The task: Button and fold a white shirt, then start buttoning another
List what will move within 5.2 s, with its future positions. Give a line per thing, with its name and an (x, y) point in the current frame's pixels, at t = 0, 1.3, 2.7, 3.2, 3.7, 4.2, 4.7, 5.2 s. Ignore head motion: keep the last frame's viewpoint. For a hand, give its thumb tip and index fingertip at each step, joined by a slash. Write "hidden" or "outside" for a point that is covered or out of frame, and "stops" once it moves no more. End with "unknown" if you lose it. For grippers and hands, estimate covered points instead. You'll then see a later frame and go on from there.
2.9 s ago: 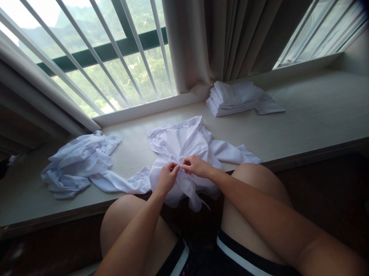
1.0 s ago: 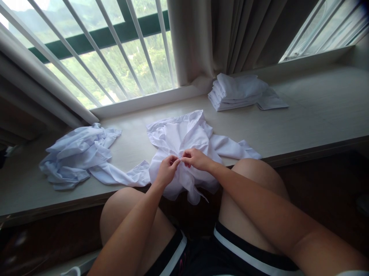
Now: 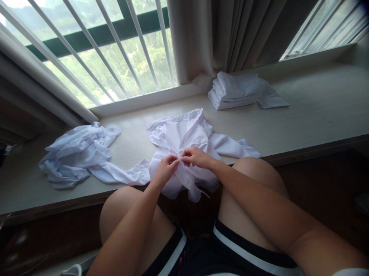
white button-up shirt: (183, 151) (184, 149) (179, 160) (178, 161) (178, 159) stops
left hand: (180, 161)/(179, 162) (178, 165)/(176, 159) (160, 162)/(160, 164) (164, 157)/(163, 157) (170, 155)/(170, 155) (173, 155)/(173, 155) (176, 155)/(175, 157) (175, 155)/(175, 159)
right hand: (181, 160)/(182, 161) (185, 157)/(181, 153) (189, 150)/(191, 140) (186, 150)/(190, 146) (182, 149)/(184, 150) (180, 151)/(181, 153) (176, 154)/(178, 157) (176, 156)/(180, 158)

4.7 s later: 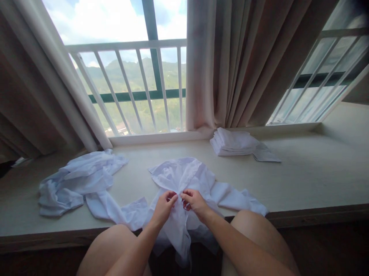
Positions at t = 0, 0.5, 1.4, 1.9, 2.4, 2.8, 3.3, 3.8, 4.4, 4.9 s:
right hand: (180, 195)/(181, 198) (180, 197)/(182, 200) (180, 199)/(182, 200) (181, 200)/(181, 200) (183, 199)/(181, 200) (182, 200)/(181, 201) stops

